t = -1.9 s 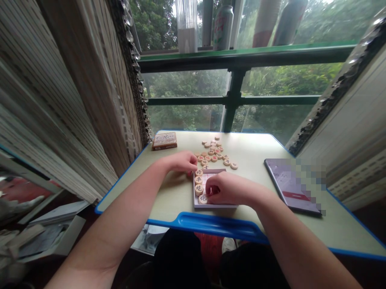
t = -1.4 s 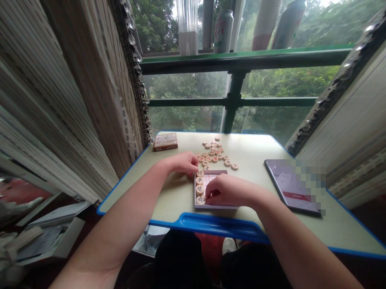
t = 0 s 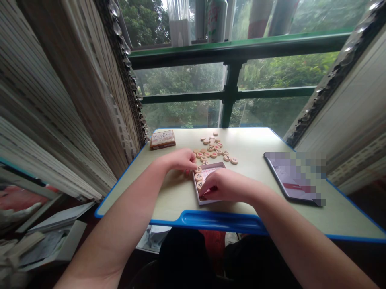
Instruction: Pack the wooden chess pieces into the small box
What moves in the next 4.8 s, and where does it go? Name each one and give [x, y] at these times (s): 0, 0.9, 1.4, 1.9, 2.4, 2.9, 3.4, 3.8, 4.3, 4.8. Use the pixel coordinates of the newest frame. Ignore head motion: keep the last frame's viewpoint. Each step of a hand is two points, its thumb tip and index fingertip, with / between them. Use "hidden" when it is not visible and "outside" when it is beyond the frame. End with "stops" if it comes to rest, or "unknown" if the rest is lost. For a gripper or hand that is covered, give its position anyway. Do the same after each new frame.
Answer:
left hand: [193, 168]/[190, 170] [194, 168]/[190, 169] [195, 166]/[192, 167] [192, 158]/[190, 159] [197, 159]/[196, 162] [194, 152]/[196, 155] [191, 150]/[192, 152] [193, 149]/[195, 150] [196, 149]/[195, 150] [195, 154]/[192, 155]
right hand: [208, 195]/[201, 198] [210, 180]/[208, 184] [231, 151]/[229, 155] [228, 158]/[230, 154] [225, 163]/[229, 152] [222, 156]/[216, 148] [220, 159]/[217, 158] [222, 158]/[217, 157] [219, 160]/[218, 160] [220, 155]/[220, 153]

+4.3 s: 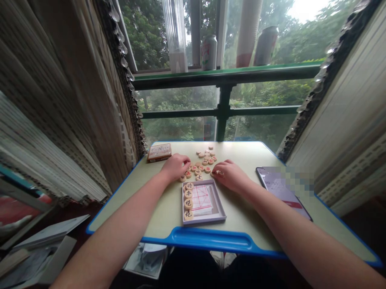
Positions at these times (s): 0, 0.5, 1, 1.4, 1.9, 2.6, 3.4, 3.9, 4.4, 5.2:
round wooden horse chess piece: hidden [221, 168] [192, 210] [190, 213] [191, 215] [194, 215] [197, 216] [197, 216] [193, 214] [188, 217]
left hand: [191, 163]/[190, 164] [190, 168]/[188, 168] [198, 171]/[188, 177] [199, 176]/[186, 182] [200, 180]/[186, 184] [199, 182]/[188, 185] [199, 182]/[188, 186] [197, 187]/[192, 187] [191, 187]/[191, 186] [186, 184]/[189, 185]
right hand: [213, 174]/[212, 174] [213, 170]/[213, 168] [189, 215]/[188, 211] [191, 217]/[190, 221] [193, 220]/[193, 223] [198, 213]/[202, 219] [196, 215]/[203, 215] [197, 218]/[202, 214] [193, 212]/[198, 212] [195, 217]/[192, 217]

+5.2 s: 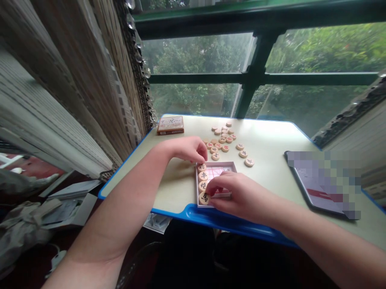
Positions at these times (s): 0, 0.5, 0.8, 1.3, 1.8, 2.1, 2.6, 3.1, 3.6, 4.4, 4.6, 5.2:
left hand: [202, 162]/[204, 163] [204, 163]/[204, 164] [206, 162]/[202, 164] [207, 160]/[201, 162] [207, 159]/[203, 161] [205, 158]/[202, 161] [218, 157]/[202, 161] [214, 156]/[202, 161] [210, 143]/[205, 148] [199, 155]/[194, 155] [199, 158]/[199, 157] [206, 145]/[204, 147]
right hand: [214, 199]/[209, 197] [212, 198]/[206, 199] [211, 197]/[205, 201] [206, 187]/[200, 187] [208, 186]/[201, 185] [206, 187]/[201, 187] [206, 189]/[201, 189] [213, 175]/[206, 174] [215, 174]/[206, 175] [230, 149]/[223, 149] [237, 147]/[227, 147] [258, 146]/[247, 143]

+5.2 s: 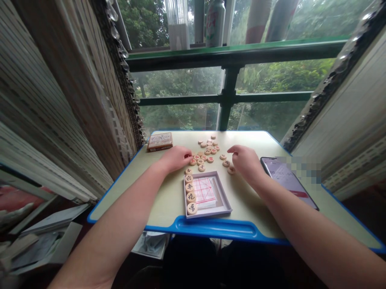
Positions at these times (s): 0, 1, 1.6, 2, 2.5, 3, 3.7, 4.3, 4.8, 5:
round wooden advisor chess piece: hidden hidden hidden [192, 156] [203, 160] [204, 164] [203, 165] [200, 180] [198, 182] [197, 180]
left hand: [192, 158]/[191, 160] [182, 155]/[188, 154] [192, 161]/[192, 158] [192, 161]/[193, 155] [204, 165]/[206, 157] [203, 172]/[207, 166] [204, 173]/[205, 172] [196, 169]/[195, 171] [196, 175]/[196, 174] [196, 175]/[196, 174]
right hand: [236, 155]/[228, 153] [223, 162]/[226, 165] [223, 162]/[226, 164] [221, 162]/[223, 163] [208, 168]/[205, 159] [208, 168]/[205, 166] [206, 171]/[203, 170] [202, 182]/[202, 182] stops

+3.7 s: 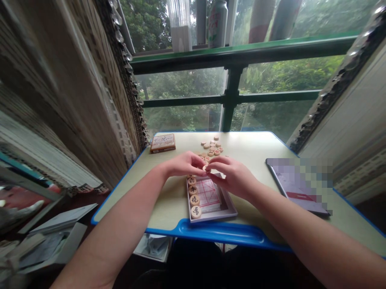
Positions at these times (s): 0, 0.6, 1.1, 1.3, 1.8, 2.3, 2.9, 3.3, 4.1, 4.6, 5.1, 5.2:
round wooden advisor chess piece: [206, 168] [204, 183] [201, 184] stops
left hand: [207, 176]/[208, 175] [199, 171]/[198, 173] [199, 178]/[199, 176] [200, 178]/[199, 177] [200, 178]/[200, 176] [199, 159]/[197, 157] [198, 161]/[196, 161] [200, 162]/[201, 163] [192, 163]/[202, 165] [188, 159]/[200, 160] [192, 162]/[201, 165] [193, 163]/[201, 167]
right hand: [209, 174]/[206, 172] [206, 184]/[205, 184] [203, 185]/[201, 183] [204, 183]/[204, 182] [206, 183]/[204, 182] [231, 157]/[227, 155] [234, 164]/[232, 166] [220, 160]/[213, 153] [221, 162]/[218, 164] [219, 167]/[215, 166] stops

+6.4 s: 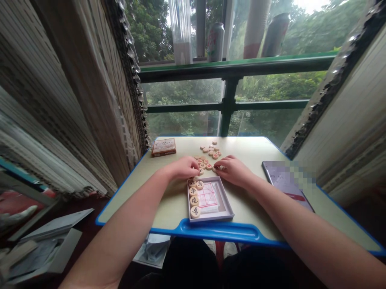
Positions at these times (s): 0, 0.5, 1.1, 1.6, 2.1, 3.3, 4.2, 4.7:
round wooden chess piece: [200, 172] [200, 176] [199, 179] [200, 176] [201, 178] [200, 181] stops
left hand: [196, 173]/[199, 177] [203, 178]/[199, 181] [201, 179]/[197, 181] [202, 179]/[196, 181] [201, 180]/[196, 181] [200, 179]/[195, 181] [197, 182]/[192, 179] [196, 184]/[189, 181]
right hand: [216, 169]/[214, 168] [215, 169]/[214, 167] [218, 165]/[215, 160] [210, 169]/[214, 169] [201, 185]/[203, 179] [202, 186]/[202, 182] stops

